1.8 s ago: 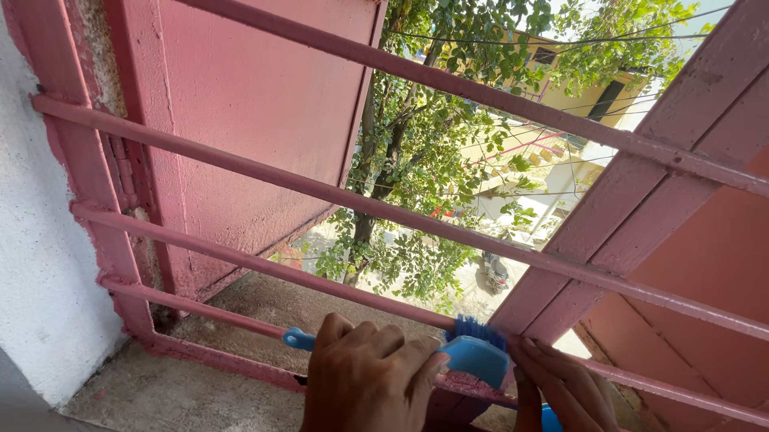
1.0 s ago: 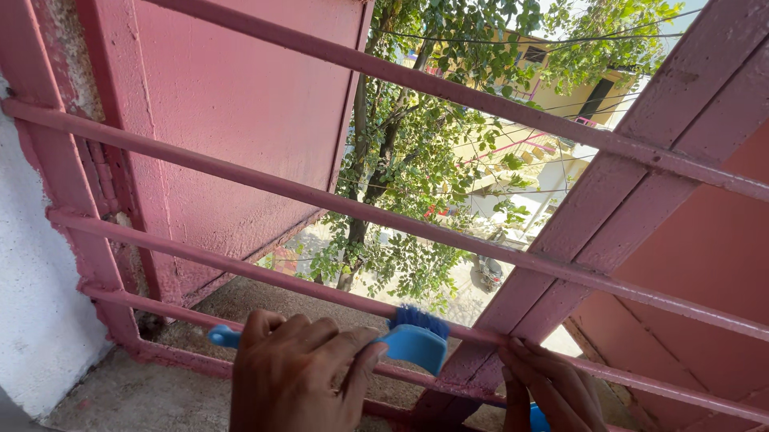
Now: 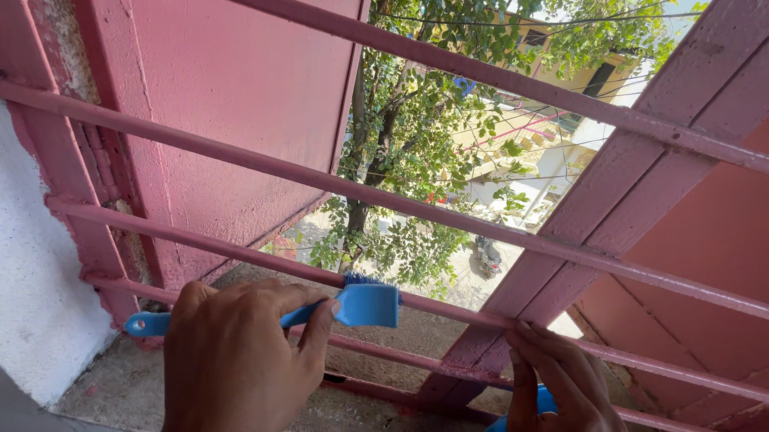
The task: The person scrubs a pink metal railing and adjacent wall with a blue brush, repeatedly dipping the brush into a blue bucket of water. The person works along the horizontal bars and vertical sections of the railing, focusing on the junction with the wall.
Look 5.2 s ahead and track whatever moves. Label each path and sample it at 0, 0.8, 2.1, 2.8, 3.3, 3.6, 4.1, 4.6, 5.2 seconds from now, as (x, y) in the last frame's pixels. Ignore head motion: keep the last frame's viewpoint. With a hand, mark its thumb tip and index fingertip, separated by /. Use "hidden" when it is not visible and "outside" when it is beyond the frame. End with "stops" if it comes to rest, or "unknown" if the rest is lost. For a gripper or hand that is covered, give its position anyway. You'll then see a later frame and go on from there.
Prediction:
blue scrub brush: (310, 311) (314, 317) (386, 266) (408, 263) (388, 260) (411, 262) (395, 263) (350, 249) (401, 273)
left hand: (329, 306)/(317, 298) (342, 313)/(324, 301) (377, 261)/(379, 260) (393, 259)/(416, 264) (381, 265)/(397, 267) (408, 266)/(424, 273) (377, 264)/(400, 262) (342, 252)/(360, 246) (400, 279)/(414, 273)

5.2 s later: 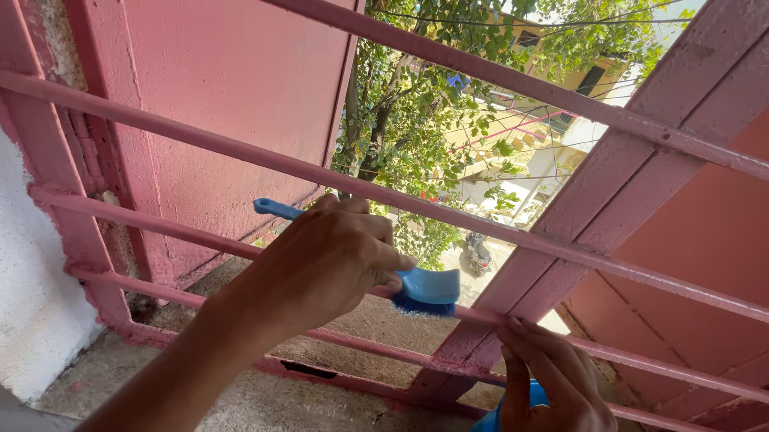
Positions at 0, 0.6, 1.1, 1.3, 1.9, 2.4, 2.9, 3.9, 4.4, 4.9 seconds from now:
blue scrub brush: (394, 271) (400, 323) (408, 330) (351, 321) (359, 325) (266, 314) (221, 300) (153, 280) (117, 304) (138, 296)
left hand: (394, 277)/(407, 271) (407, 333)/(412, 330) (413, 342)/(412, 341) (352, 336)/(354, 329) (356, 337)/(365, 323) (275, 326)/(271, 312) (224, 307)/(221, 298) (177, 292)/(164, 263) (128, 304)/(146, 310) (130, 295)/(164, 321)
right hand: (510, 347)/(507, 326) (510, 347)/(507, 326) (509, 350)/(508, 328) (510, 348)/(508, 329) (515, 345)/(514, 326) (513, 346)/(512, 326) (516, 342)/(515, 332) (309, 306)/(318, 257) stops

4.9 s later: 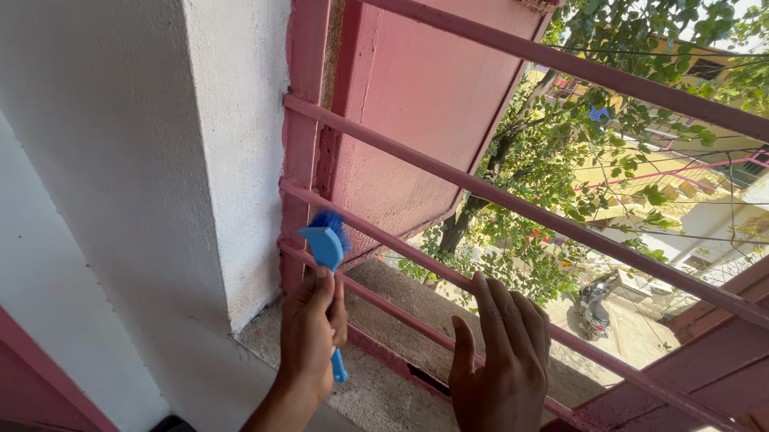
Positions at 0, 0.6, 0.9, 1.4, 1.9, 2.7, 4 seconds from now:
blue scrub brush: (329, 271) (342, 269) (339, 260) (321, 263) (321, 257) (277, 239) (262, 209)
left hand: (324, 269)/(343, 296) (337, 264)/(325, 311) (337, 258)/(333, 301) (330, 274)/(318, 233) (317, 274)/(318, 234) (281, 256)/(278, 225) (265, 235)/(252, 195)

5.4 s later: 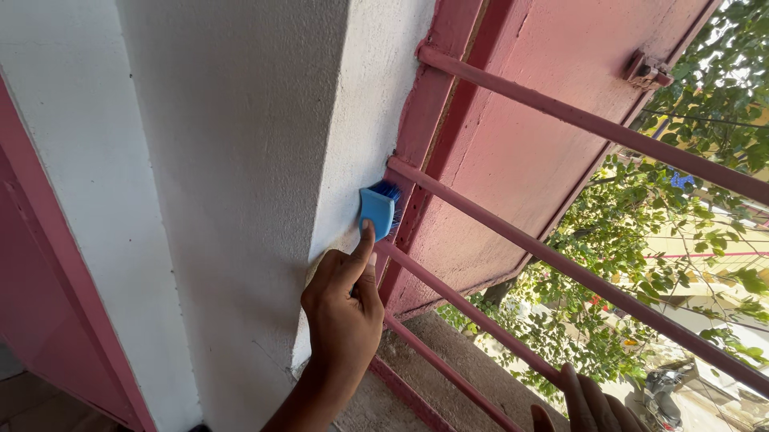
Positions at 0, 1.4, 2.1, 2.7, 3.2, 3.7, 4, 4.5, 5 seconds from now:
blue scrub brush: (371, 235) (383, 269) (387, 252) (379, 266) (369, 250) (371, 240) (339, 261) (376, 265) (350, 271)
left hand: (368, 262)/(366, 225) (387, 287)/(385, 252) (388, 270)/(388, 239) (380, 286)/(380, 253) (368, 269)/(370, 234) (369, 262)/(369, 228) (349, 270)/(349, 237) (375, 273)/(380, 253) (351, 278)/(359, 246)
right hand: (539, 405)/(568, 362) (539, 398)/(567, 362) (542, 399)/(576, 360) (531, 394)/(570, 361) (415, 319)/(453, 274) (413, 317)/(446, 266) (450, 321)/(481, 288) (460, 335)/(487, 290) (463, 342)/(487, 298)

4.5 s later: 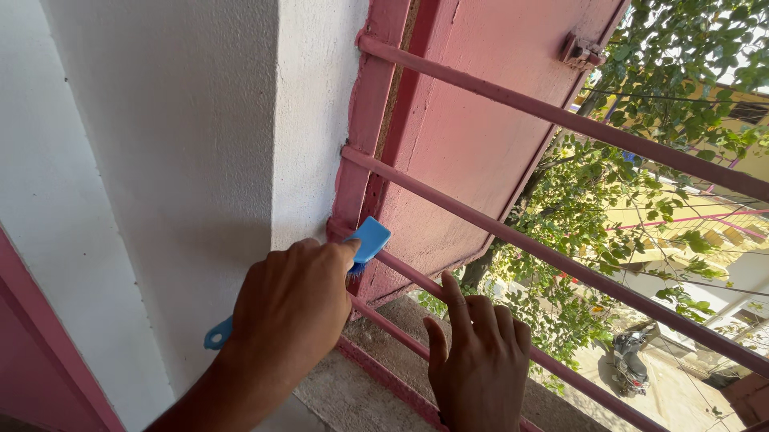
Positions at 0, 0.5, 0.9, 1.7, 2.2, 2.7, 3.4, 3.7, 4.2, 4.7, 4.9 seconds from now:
blue scrub brush: (336, 260) (312, 269) (333, 279) (330, 279) (333, 279) (335, 286) (333, 283) (331, 278) (334, 307) (322, 311) (350, 327)
left hand: (336, 269)/(341, 249) (313, 276)/(320, 243) (330, 308)/(323, 269) (332, 299)/(326, 266) (332, 303)/(326, 267) (335, 308)/(331, 271) (335, 306)/(329, 270) (337, 299)/(329, 266) (332, 328)/(333, 292) (318, 329)/(321, 298) (347, 338)/(355, 310)

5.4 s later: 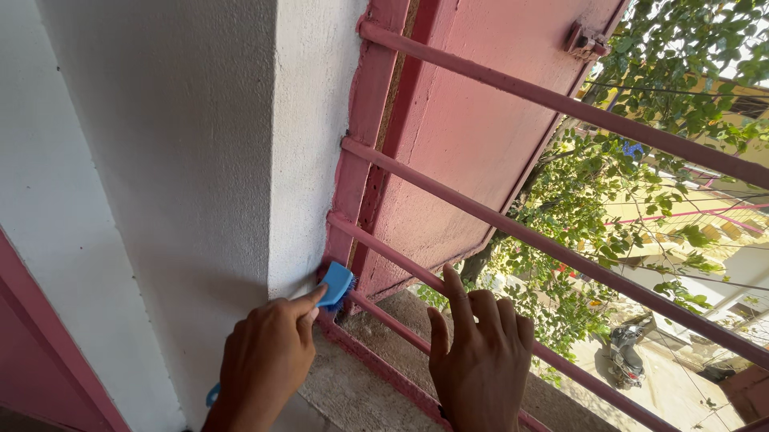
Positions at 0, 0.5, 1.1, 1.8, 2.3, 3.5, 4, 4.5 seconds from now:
blue scrub brush: (312, 308) (332, 322) (311, 309) (347, 335) (328, 327) (406, 354) (416, 354) (446, 388)
left hand: (315, 309)/(324, 285) (332, 330)/(339, 300) (312, 318)/(315, 285) (349, 346)/(353, 324) (335, 340)/(340, 308) (407, 360)/(424, 338) (412, 364)/(431, 358) (439, 402)/(473, 406)
right hand: (432, 311)/(453, 272) (430, 310)/(450, 271) (434, 311)/(454, 274) (435, 311)/(453, 273) (501, 392)/(514, 365) outside/(536, 417) stops

